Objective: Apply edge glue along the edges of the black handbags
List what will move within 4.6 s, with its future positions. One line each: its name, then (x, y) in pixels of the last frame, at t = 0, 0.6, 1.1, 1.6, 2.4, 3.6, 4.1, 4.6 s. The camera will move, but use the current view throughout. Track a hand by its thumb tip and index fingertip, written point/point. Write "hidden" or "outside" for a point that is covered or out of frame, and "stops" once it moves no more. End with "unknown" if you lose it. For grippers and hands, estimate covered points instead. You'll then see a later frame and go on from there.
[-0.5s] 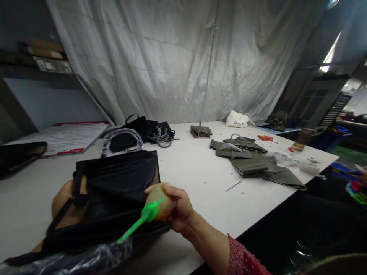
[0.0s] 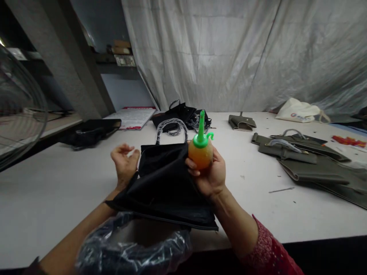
black handbag with plastic-wrapped handles: (163, 191) (158, 209) (156, 200) (154, 199) (149, 198) hidden (155, 219) (166, 227)
glue squeeze bottle with green nozzle: (201, 152) (168, 160) (181, 149) (214, 152) (239, 173) (252, 187) (280, 201) (262, 200)
left hand: (141, 150)/(128, 147) (170, 178)/(168, 172) (167, 177)/(164, 169) (163, 169)/(148, 155) (146, 157)/(150, 151) unknown
right hand: (205, 139)/(194, 144) (176, 141)/(167, 149) (187, 130)/(175, 136) (221, 139)/(213, 142) (247, 161)/(237, 163) (259, 178)/(252, 175) (291, 195)/(283, 180) (263, 196)/(265, 188)

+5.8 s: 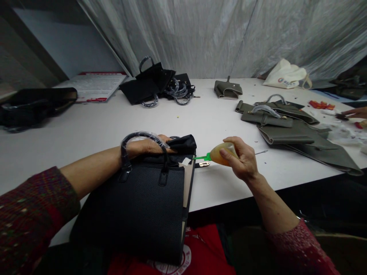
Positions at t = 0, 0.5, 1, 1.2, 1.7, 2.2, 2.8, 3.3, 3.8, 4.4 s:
black handbag with plastic-wrapped handles: (139, 202) (140, 203) (140, 203) (139, 203) (140, 203) (139, 202) (140, 201) (141, 199) (142, 198) (143, 196)
glue squeeze bottle with green nozzle: (222, 154) (222, 152) (224, 154) (224, 147) (224, 151) (222, 159) (225, 170) (226, 178) (225, 199) (224, 203)
right hand: (223, 150)/(224, 144) (220, 151)/(222, 143) (223, 150)/(224, 142) (224, 147)/(226, 137) (223, 147)/(224, 139) (223, 160)/(224, 150) (225, 172)/(225, 160) (226, 182)/(225, 168) (225, 198)/(223, 182) (224, 202)/(221, 185)

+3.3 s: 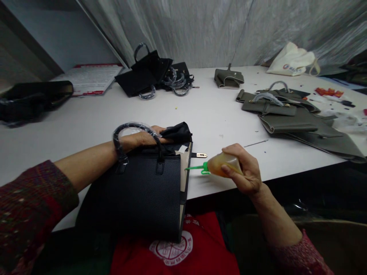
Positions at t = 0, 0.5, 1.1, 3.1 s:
black handbag with plastic-wrapped handles: (139, 188) (140, 187) (141, 185) (145, 179)
glue squeeze bottle with green nozzle: (221, 165) (220, 185) (219, 189) (221, 183)
right hand: (222, 170)/(221, 155) (221, 185)/(218, 169) (219, 189)/(216, 173) (219, 179)/(219, 170)

